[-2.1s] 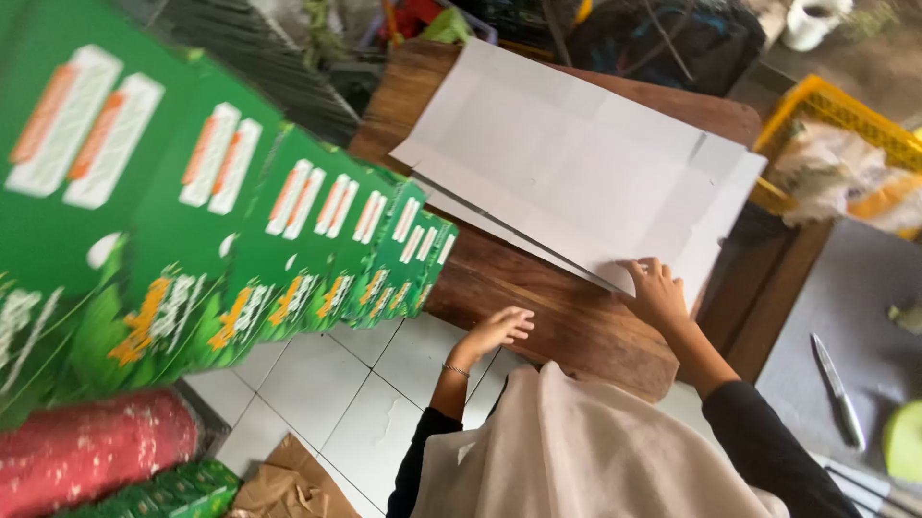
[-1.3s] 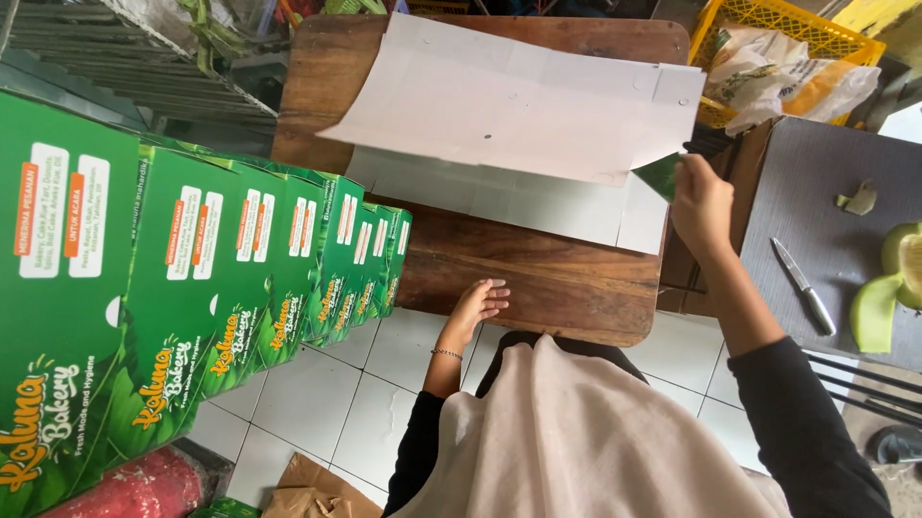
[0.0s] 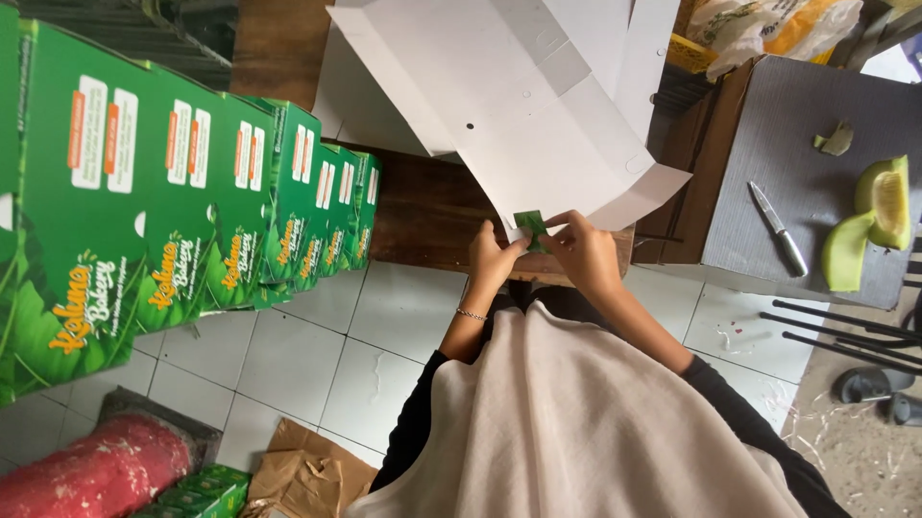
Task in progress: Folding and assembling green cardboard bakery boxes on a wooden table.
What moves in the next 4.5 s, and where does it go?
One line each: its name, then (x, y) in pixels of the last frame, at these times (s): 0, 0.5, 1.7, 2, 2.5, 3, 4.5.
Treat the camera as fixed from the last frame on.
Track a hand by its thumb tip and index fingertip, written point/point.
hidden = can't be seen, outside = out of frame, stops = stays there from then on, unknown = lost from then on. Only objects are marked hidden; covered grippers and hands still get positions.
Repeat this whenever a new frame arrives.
green and white cardboard bakery box: (511, 112) (501, 115) (496, 130) (499, 128) (502, 128) (500, 130) (483, 136)
left hand: (528, 238)/(508, 231) (506, 242)/(494, 239) (509, 259)/(482, 239) (504, 260)/(476, 241) (496, 262)/(477, 243) (483, 259)/(461, 250) (498, 243)/(493, 239)
right hand: (543, 238)/(551, 225) (523, 256)/(519, 236) (511, 256)/(506, 246) (501, 254)/(500, 249) (500, 258)/(497, 254) (493, 251)/(488, 242) (525, 240)/(528, 245)

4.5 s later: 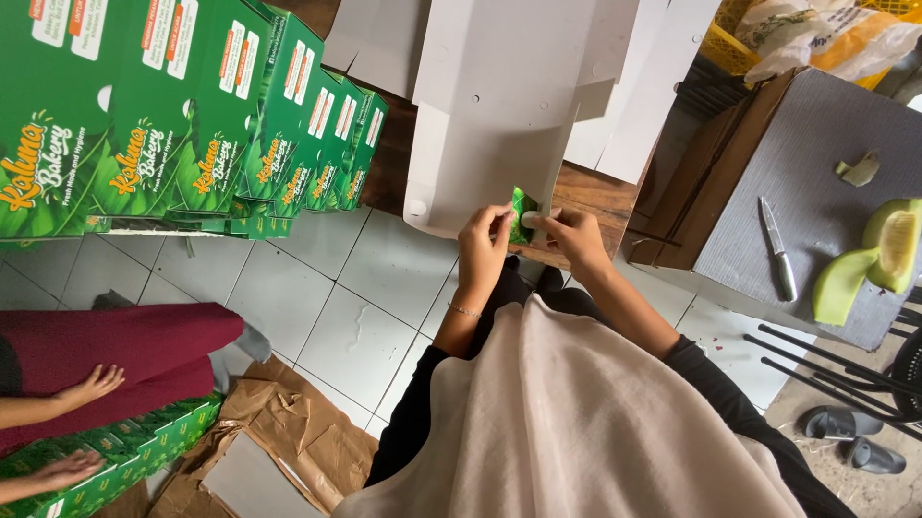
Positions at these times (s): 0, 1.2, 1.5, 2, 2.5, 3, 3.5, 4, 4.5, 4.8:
green and white cardboard bakery box: (519, 101) (516, 112) (517, 114) (543, 126) (539, 137) (544, 141) (565, 125) (555, 162) (576, 169) (606, 136)
left hand: (511, 213)/(507, 210) (527, 229)/(532, 208) (543, 240)/(551, 222) (481, 199)/(449, 180) (478, 205)/(475, 200) (469, 207)/(465, 206) (458, 169)/(458, 159) (455, 144)/(446, 159) (537, 135)/(533, 127) (583, 104)/(574, 84)
right hand: (538, 218)/(539, 224) (536, 238)/(548, 235) (549, 244)/(567, 237) (616, 255)/(638, 244) (522, 166)/(527, 131) (439, 154)/(454, 147) (502, 107)/(470, 77) (533, 79)/(532, 74) (629, 97)/(630, 88) (724, 98)/(740, 88)

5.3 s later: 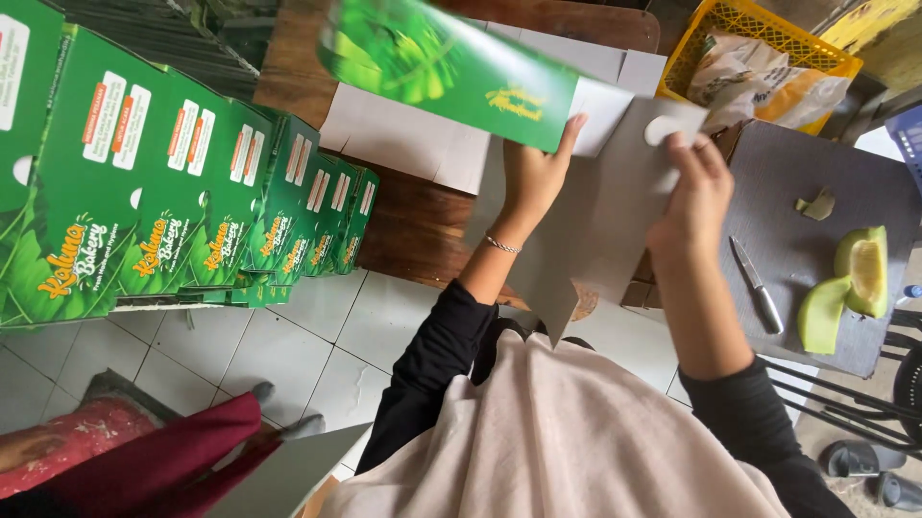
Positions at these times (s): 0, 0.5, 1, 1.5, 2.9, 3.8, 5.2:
green and white cardboard bakery box: (555, 151) (522, 223) (515, 225) (514, 222) (513, 237) (515, 241) (513, 203)
left hand: (581, 118)/(577, 120) (553, 211)/(545, 192) (547, 214)/(538, 190) (541, 218)/(534, 194) (520, 248)/(511, 216) (578, 244)/(566, 202) (570, 223)/(570, 211)
right hand: (675, 137)/(671, 130) (595, 190)/(608, 191) (577, 198)/(592, 195) (572, 206)/(589, 204) (586, 219)/(594, 215) (563, 264)/(585, 206) (565, 232)/(587, 192)

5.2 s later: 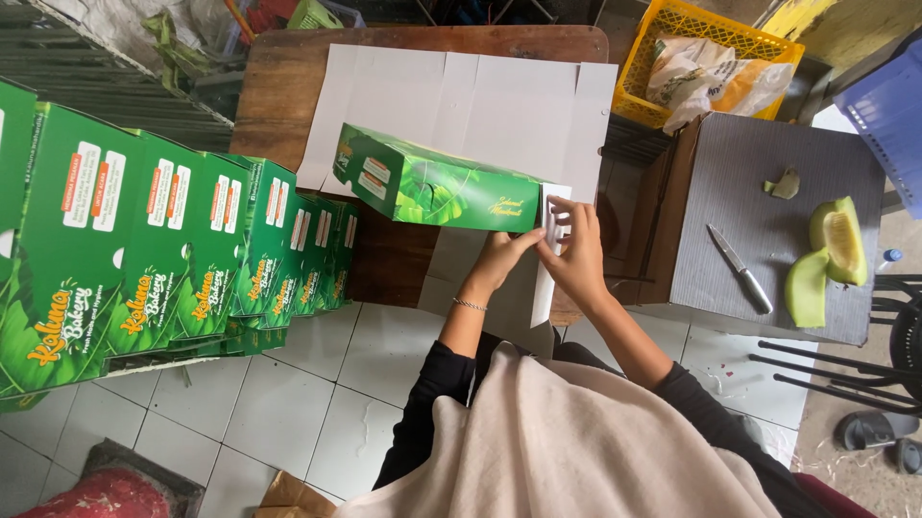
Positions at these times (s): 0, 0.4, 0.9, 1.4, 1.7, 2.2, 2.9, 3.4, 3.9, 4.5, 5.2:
green and white cardboard bakery box: (483, 216) (488, 206) (491, 196) (494, 199) (508, 208) (523, 215) (536, 238) (532, 242) (542, 243) (558, 247) (563, 244)
left hand: (540, 228)/(540, 217) (532, 226)/(539, 218) (545, 199)/(554, 198) (544, 206)/(551, 201) (517, 223)/(523, 213) (433, 218)/(428, 211) (447, 225)/(447, 216) (452, 244)/(449, 231) (459, 256)/(455, 243) (458, 255)/(436, 235) (457, 234)/(458, 231)
right hand: (534, 238)/(549, 197) (541, 231)/(565, 197) (556, 211)/(573, 197) (560, 209)/(577, 195) (577, 207)/(592, 195) (583, 219)/(598, 203) (588, 244)/(599, 223) (555, 280)/(567, 281) (449, 244)/(476, 235) (485, 245)/(492, 245) (483, 234)/(489, 236)

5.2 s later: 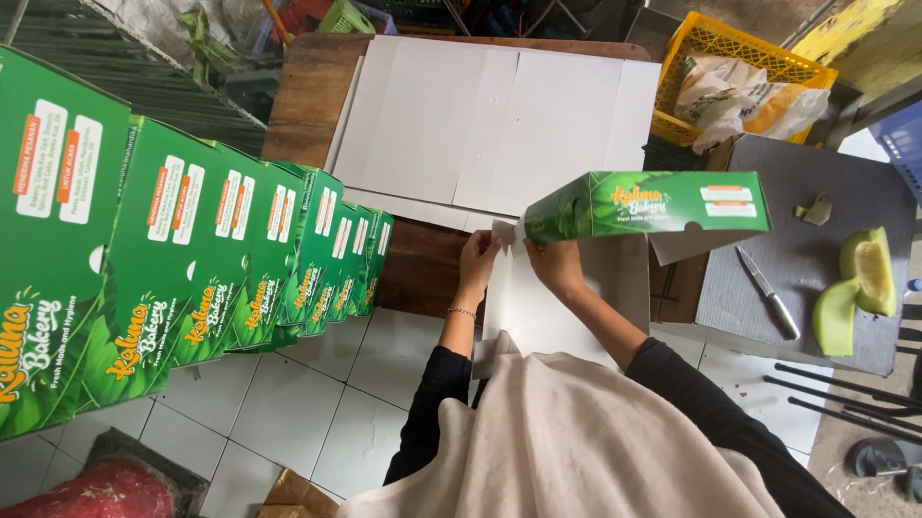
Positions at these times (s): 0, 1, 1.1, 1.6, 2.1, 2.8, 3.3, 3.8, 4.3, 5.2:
left hand: (500, 239)/(499, 237) (515, 230)/(509, 234) (515, 231)/(509, 236) (516, 235)/(509, 239) (512, 240)/(503, 243) (512, 240)/(504, 241) (523, 267)/(509, 244) (529, 268)/(508, 236) (524, 260)/(513, 244) (509, 278)/(507, 271)
right hand: (528, 241)/(533, 244) (529, 242)/(535, 242) (528, 243)/(535, 243) (525, 252)/(531, 246) (518, 258)/(525, 251) (520, 273)/(521, 253) (535, 247)/(535, 240) (530, 246)/(533, 236) (530, 247)/(533, 252) (537, 238)/(535, 234)

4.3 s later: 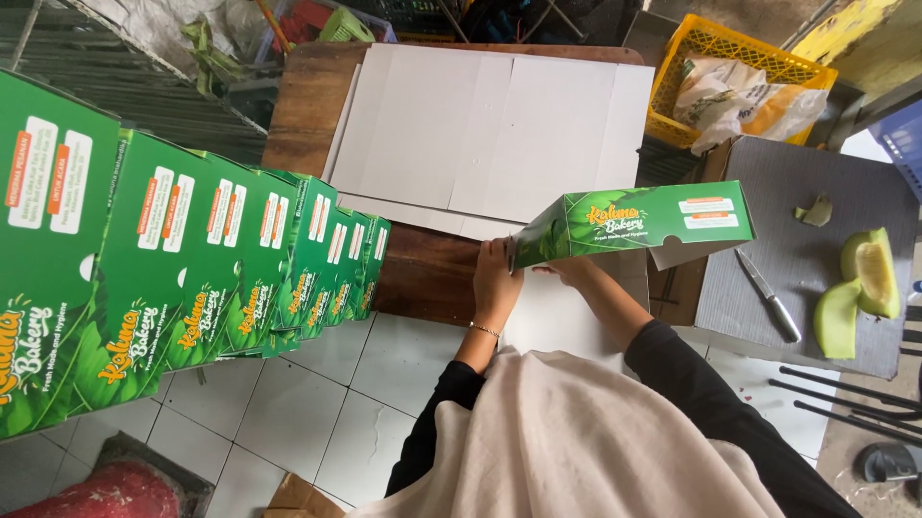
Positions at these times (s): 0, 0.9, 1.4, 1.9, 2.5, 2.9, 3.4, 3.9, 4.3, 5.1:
green and white cardboard bakery box: (602, 259) (600, 263) (556, 171) (551, 165) (571, 169) (578, 174) (578, 172) (583, 168) (585, 177) (573, 172)
left hand: (518, 256)/(507, 241) (505, 275)/(503, 268) (499, 233)/(496, 232) (490, 238)/(480, 222) (515, 254)/(498, 230) (521, 259)/(503, 235) (521, 255)/(501, 230) (518, 251)/(503, 224) (522, 253)/(506, 227) (516, 257)/(501, 238)
right hand: (526, 244)/(529, 250) (533, 235)/(531, 231) (501, 315)/(507, 262) (534, 272)/(538, 267) (530, 256)/(532, 245) (532, 263)/(535, 246) (532, 259)/(536, 245) (528, 257)/(532, 243) (528, 260)/(531, 247) (521, 254)/(515, 254)

